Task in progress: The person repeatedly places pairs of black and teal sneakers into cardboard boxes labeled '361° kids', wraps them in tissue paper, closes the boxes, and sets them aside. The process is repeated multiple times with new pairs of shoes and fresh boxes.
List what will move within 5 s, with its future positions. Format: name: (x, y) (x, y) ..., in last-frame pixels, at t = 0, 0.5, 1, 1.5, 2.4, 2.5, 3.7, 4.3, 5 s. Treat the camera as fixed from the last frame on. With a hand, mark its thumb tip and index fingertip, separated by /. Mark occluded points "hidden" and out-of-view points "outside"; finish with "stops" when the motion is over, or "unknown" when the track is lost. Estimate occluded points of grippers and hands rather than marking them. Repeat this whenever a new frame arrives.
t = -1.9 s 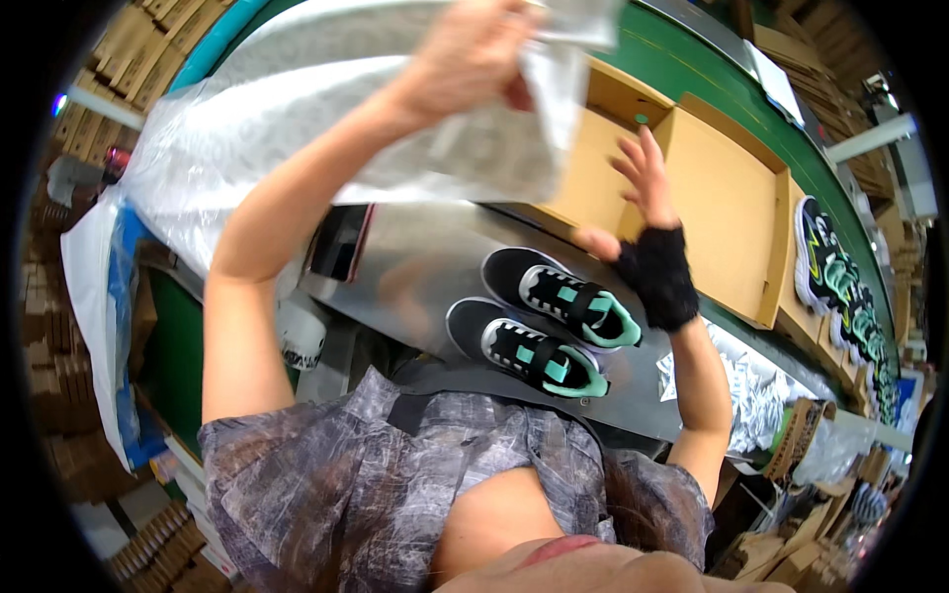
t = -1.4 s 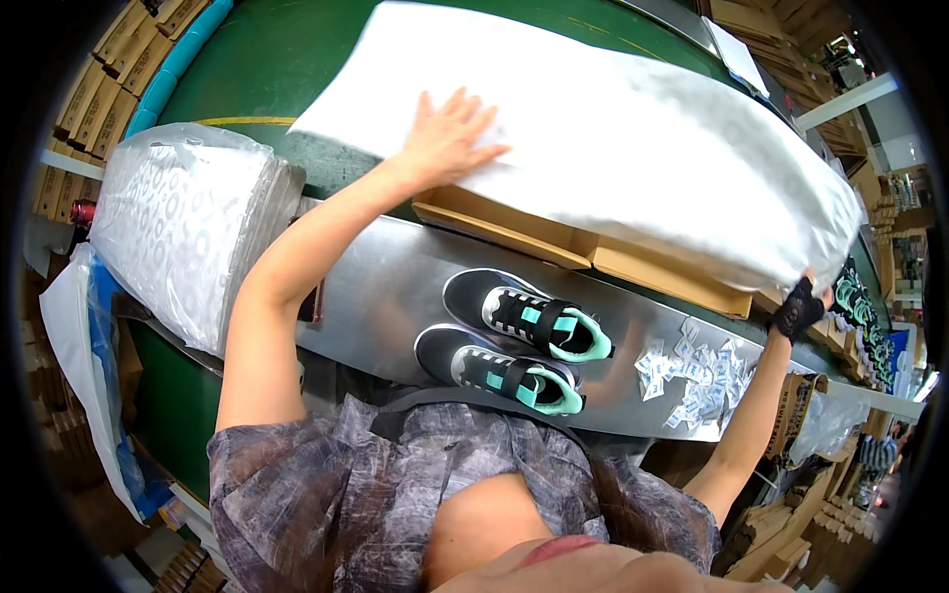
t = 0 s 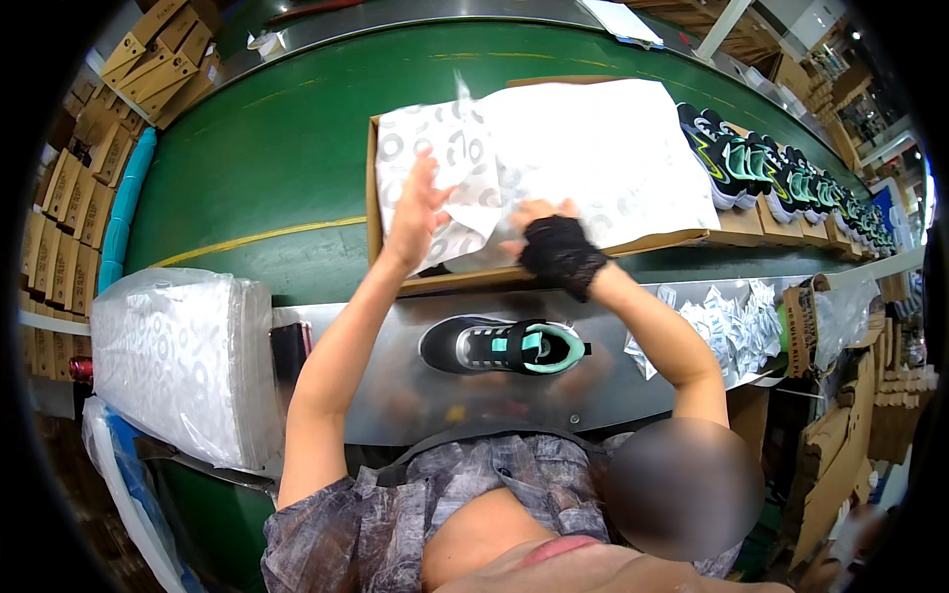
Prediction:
361° kids cardboard shoebox: (534, 200) (534, 200) (511, 204) (491, 178) (509, 211) (512, 211) (179, 502) (246, 548) hidden
black and teal sneaker: (503, 345) (503, 345) (433, 201) (496, 178) hidden hidden hidden hidden hidden
361° kids cardboard shoebox: (735, 222) (735, 222) (735, 222) (735, 222) (735, 222) (735, 222) (735, 222) (673, 174) (571, 203)
black and teal sneaker: (712, 157) (712, 157) (712, 157) (712, 157) (712, 157) (712, 157) (657, 182) (489, 404) (489, 404)
black and teal sneaker: hidden hidden hidden (712, 144) (712, 144) (712, 144) (691, 162) (519, 353) (507, 346)
left hand: (443, 183)/(435, 159) (483, 266)/(474, 228) (430, 209)/(434, 206) (400, 168)/(415, 172) (424, 206)/(432, 215) (430, 210)/(439, 217) (148, 494)/(155, 472) (534, 316)/(503, 329) (479, 268)/(466, 258)
right hand: (508, 251)/(518, 234) (585, 317)/(587, 309) (577, 266)/(561, 269) (565, 234)/(577, 182) (480, 318)/(466, 274) (478, 322)/(466, 281) (676, 211)/(688, 186) (632, 236)/(634, 215) (698, 274)/(686, 281)

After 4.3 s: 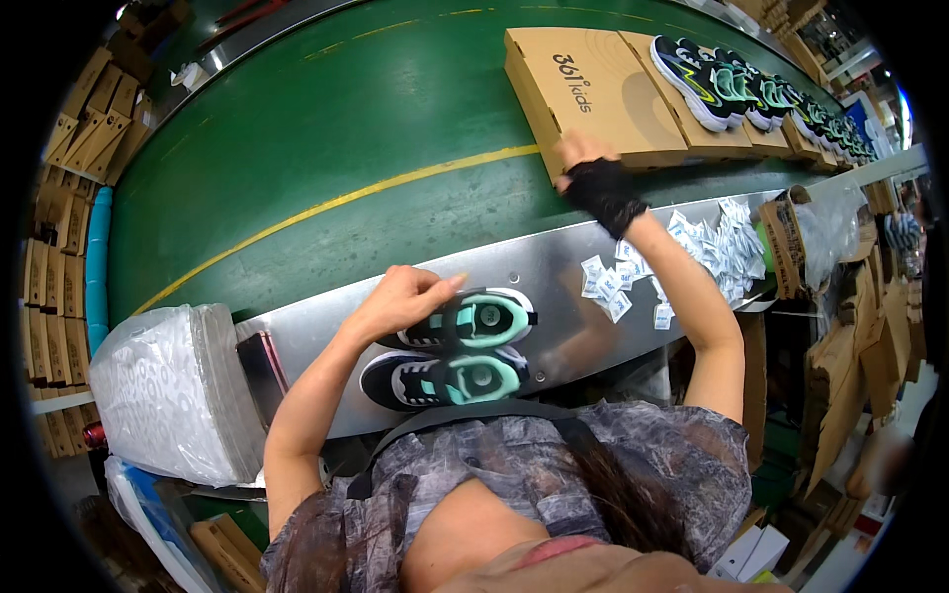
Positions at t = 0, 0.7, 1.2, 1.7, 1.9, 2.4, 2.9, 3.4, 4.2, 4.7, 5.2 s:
361° kids cardboard shoebox: (593, 101) (489, 156) (449, 169) (446, 166) (434, 172) (426, 172) (384, 184) stops
black and teal sneaker: (442, 380) (442, 380) (442, 380) (442, 380) (442, 380) (442, 380) (442, 380) (442, 380) (406, 184) (374, 137) hidden
patterned white tissue sheet: hidden hidden (169, 394) (173, 395) (171, 398) (138, 392) (252, 227) (417, 153) (403, 167) (365, 170) (386, 155)
small white desiccant packet: hidden hidden (593, 224) (414, 218) (408, 224) (407, 224) (357, 246) (357, 246) hidden hidden hidden
left hand: (457, 279)/(436, 299) (392, 242)/(382, 236) (171, 382)/(164, 382) (193, 372)/(176, 368) (182, 373)/(175, 370) (98, 391)/(100, 388) (374, 96)/(345, 61) (253, 206)/(234, 229) (229, 240)/(230, 234) (205, 204)/(213, 198) (353, 181)/(347, 159)
right hand: (561, 175)/(559, 153) (650, 203)/(641, 213) (585, 232)/(582, 223) (417, 257)/(392, 237) (414, 257)/(386, 243) (410, 263)/(382, 246) (411, 129)/(440, 97) (684, 124)/(713, 101) (406, 247)/(413, 231) (364, 164)/(381, 168) (434, 202)/(439, 162)

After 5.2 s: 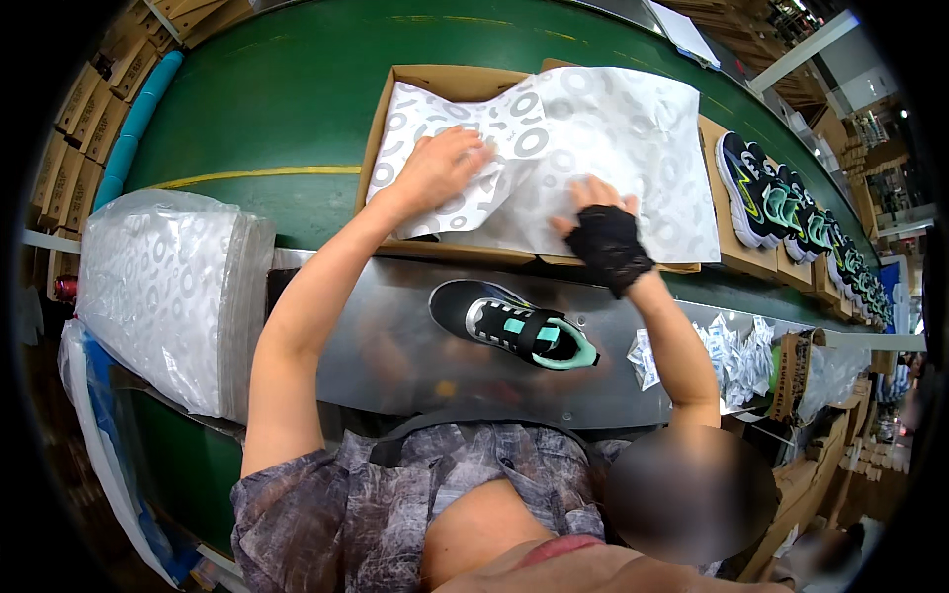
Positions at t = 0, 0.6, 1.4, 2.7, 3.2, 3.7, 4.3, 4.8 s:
361° kids cardboard shoebox: (531, 175) (531, 175) (543, 155) (102, 368) (204, 515) hidden hidden hidden
black and teal sneaker: (513, 325) (502, 322) (543, 160) hidden hidden hidden hidden hidden
patterned white tissue sheet: (541, 160) (521, 169) (521, 169) hidden hidden hidden hidden hidden
361° kids cardboard shoebox: (734, 222) (734, 222) (734, 222) (734, 222) (734, 222) (717, 194) (629, 201) (593, 187)
black and teal sneaker: (744, 190) (744, 190) (744, 190) (723, 177) (520, 307) (477, 376) stops
black and teal sneaker: (771, 190) (771, 190) (771, 190) (758, 179) (567, 258) (514, 323) (488, 314) (488, 314)
left hand: (492, 167)/(482, 137) (482, 347)/(497, 293) (463, 117)/(477, 131) (126, 422)/(133, 400) (321, 219)/(327, 187) (570, 301)/(550, 282) (528, 261)/(510, 249) (227, 215)/(229, 206)
right hand: (555, 223)/(574, 188) (573, 324)/(568, 311) (592, 236)/(622, 187) (734, 212)/(745, 190) (583, 357)/(596, 334) (683, 234)/(687, 200) (769, 285)/(757, 277) (663, 328)/(666, 327)

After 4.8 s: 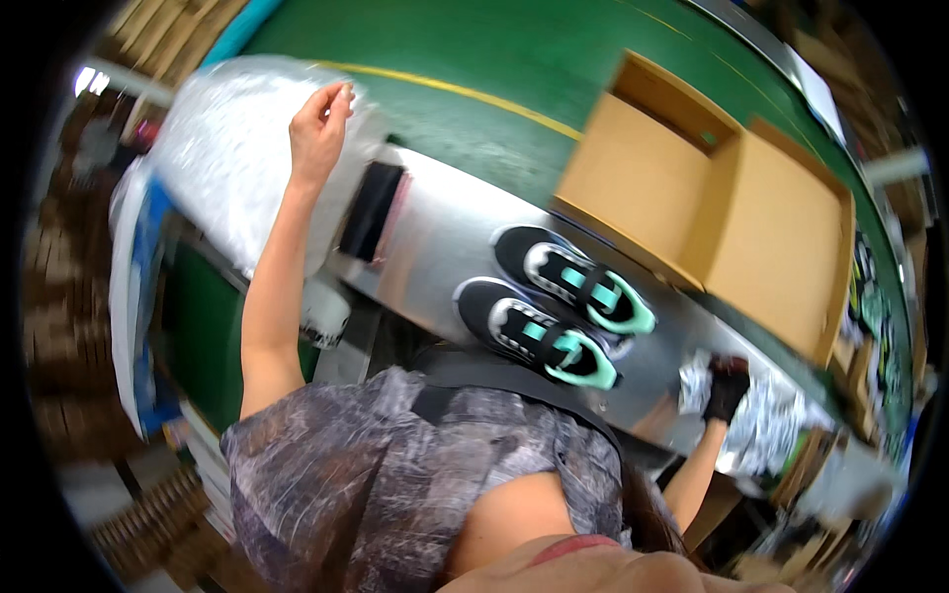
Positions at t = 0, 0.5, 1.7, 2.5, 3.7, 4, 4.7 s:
361° kids cardboard shoebox: (709, 208) (709, 208) (681, 185) (673, 181) (737, 213) stops
patterned white tissue sheet: hidden (263, 156) (255, 156) (255, 165) (475, 114) (530, 107) (649, 123)
left hand: (344, 93)/(348, 86) (312, 164)/(285, 135) (308, 154)/(298, 151) (299, 158)/(295, 156) outside outside (144, 160)/(146, 149)
right hand: (720, 363)/(723, 363) (661, 244)/(672, 200) (620, 242)/(607, 210) (614, 238)/(601, 204) (627, 132)/(598, 141) (698, 124)/(688, 136) (873, 292)/(869, 289)

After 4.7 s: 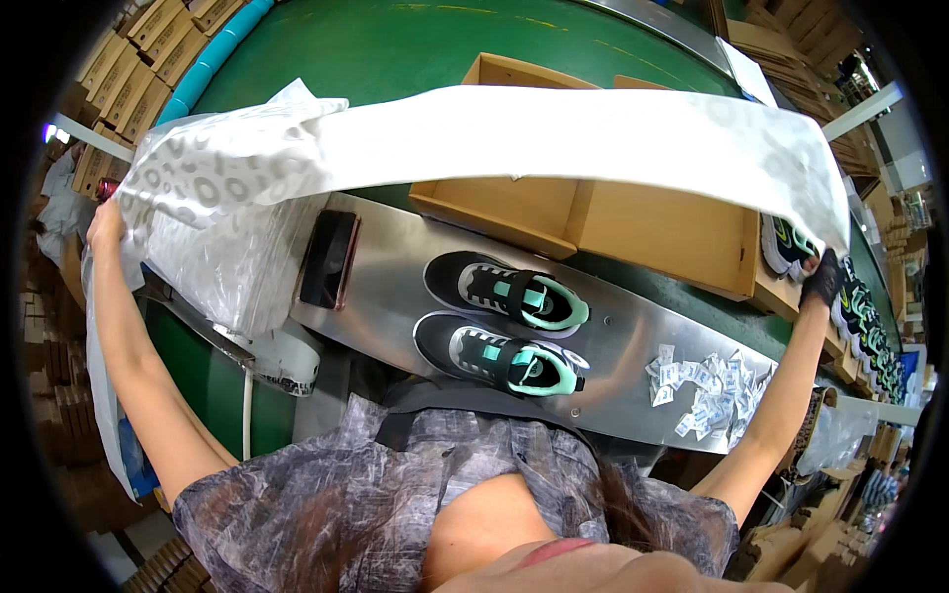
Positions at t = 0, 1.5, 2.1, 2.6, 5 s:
361° kids cardboard shoebox: (586, 200) (586, 200) (586, 200) (589, 154) (190, 406)
black and teal sneaker: (498, 357) (504, 236) hidden hidden hidden
patterned white tissue sheet: (578, 136) (619, 156) (617, 141) (611, 142) hidden
black and teal sneaker: (781, 214) (781, 214) (781, 214) (781, 214) (729, 191)
patterned white tissue sheet: (222, 160) (269, 137) stops
left hand: (112, 220)/(113, 209) (395, 168)/(403, 164) (563, 154)/(555, 130) (513, 329)/(537, 267) (139, 384)/(154, 382)
right hand: (825, 245)/(821, 244) (566, 327)/(590, 292) (572, 228)/(578, 212) (674, 216)/(669, 216) (747, 215)/(777, 195)

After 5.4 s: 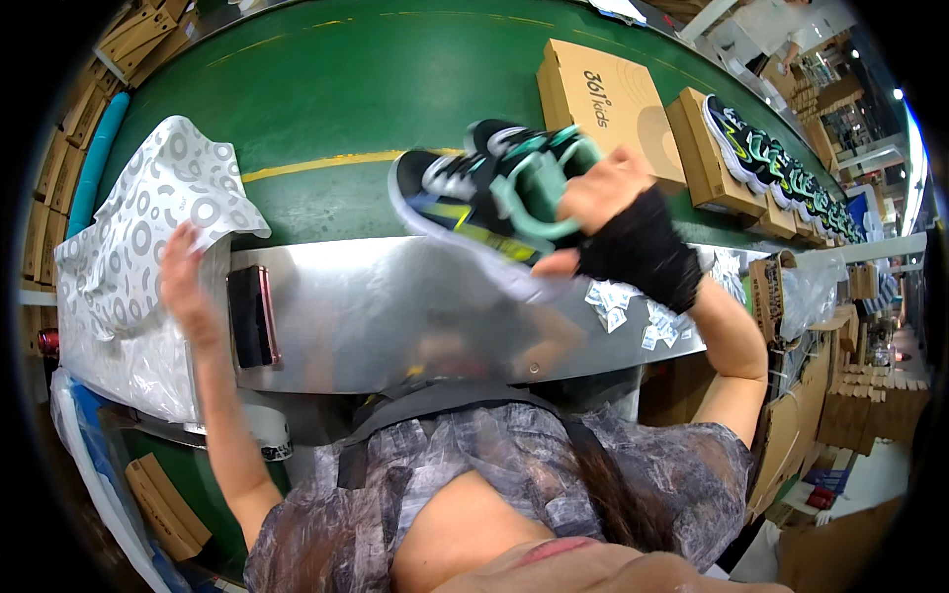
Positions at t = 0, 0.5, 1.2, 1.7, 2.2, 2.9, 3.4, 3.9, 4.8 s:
361° kids cardboard shoebox: (608, 113) (615, 123) (573, 164) (515, 153) stops
black and teal sneaker: (482, 222) (428, 352) (428, 352) (428, 352) (428, 352) (428, 352) (428, 352) (419, 348) (418, 174)
black and teal sneaker: (534, 160) (446, 294) (429, 288) stops
patterned white tissue sheet: (156, 222) (156, 222) (156, 222) (156, 222) (151, 250) (347, 80) (481, 115) (502, 121) (504, 105)
left hand: (190, 258)/(188, 231) (495, 244)/(470, 260) (415, 176)/(399, 172) (198, 230)/(205, 216) (104, 307)/(114, 330) (419, 113)/(420, 97) (362, 139)/(331, 124) (331, 159)/(339, 163) (393, 142)/(391, 126)
right hand: (550, 270)/(580, 222) (583, 176)/(584, 149) (700, 203)/(696, 195) (625, 281)/(628, 274) (572, 188)/(598, 144) (460, 124)/(497, 69) (731, 156)/(752, 168) (489, 359)/(482, 349) (410, 177)/(417, 178)

